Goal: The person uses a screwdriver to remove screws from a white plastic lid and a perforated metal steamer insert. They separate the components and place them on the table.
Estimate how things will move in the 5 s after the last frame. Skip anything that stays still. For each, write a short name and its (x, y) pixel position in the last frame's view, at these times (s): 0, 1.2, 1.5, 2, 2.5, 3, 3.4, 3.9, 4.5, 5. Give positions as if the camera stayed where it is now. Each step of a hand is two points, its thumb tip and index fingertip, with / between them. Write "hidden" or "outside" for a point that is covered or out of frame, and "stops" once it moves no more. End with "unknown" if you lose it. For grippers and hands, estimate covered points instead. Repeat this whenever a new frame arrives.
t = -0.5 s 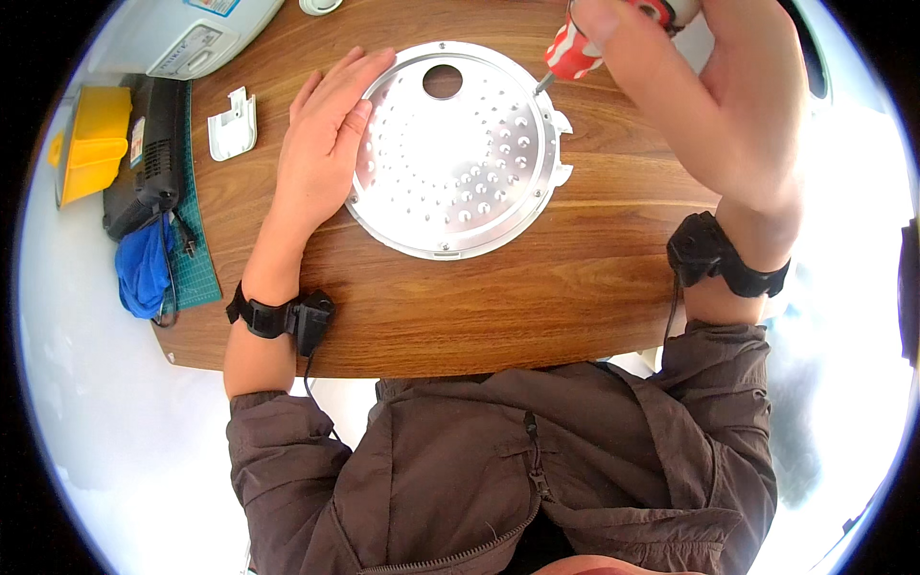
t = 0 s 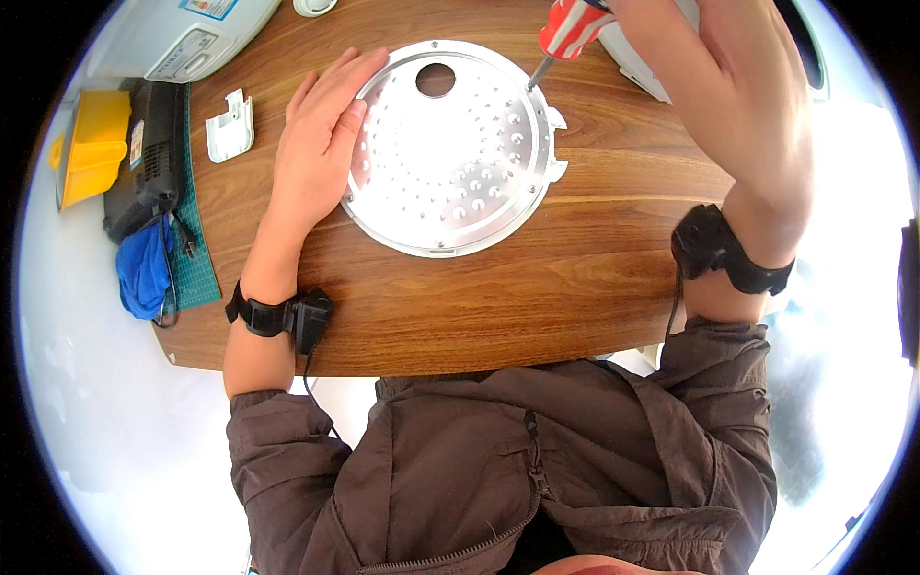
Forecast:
red and white flag-patterned screwdriver: (572, 26) (553, 30) (566, 31) outside outside outside outside outside outside outside
round perforated metal steamer insert: hidden (446, 148) (447, 149) (458, 151) (457, 153) (460, 159) (456, 168) (458, 168) (471, 167) (492, 164)
right hand: outside (536, 14)/outside (537, 16)/outside outside (683, 71)/outside (562, 43)/outside (533, 32)/outside (493, 21)/outside (479, 7)/outside (527, 1)/outside

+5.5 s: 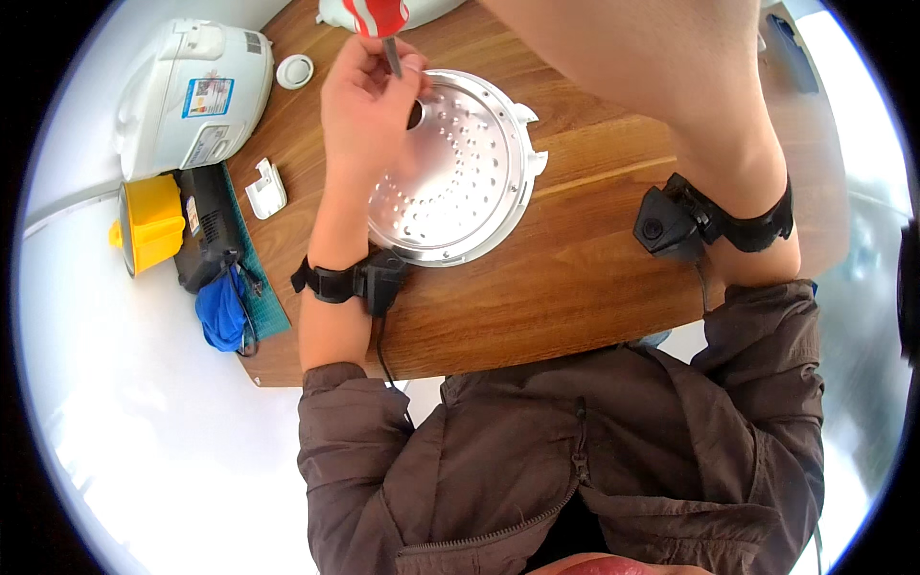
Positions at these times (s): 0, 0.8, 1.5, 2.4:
red and white flag-patterned screwdriver: (378, 17) (379, 73) (395, 81) (397, 82)
round perforated metal steamer insert: (447, 168) (419, 235) stops
left hand: (413, 63)/(409, 57) (426, 72)/(419, 67) (431, 74)/(423, 70) (434, 76)/(425, 71)
right hand: outside (351, 8)/outside (368, 20)/outside (391, 15)/(324, 5)

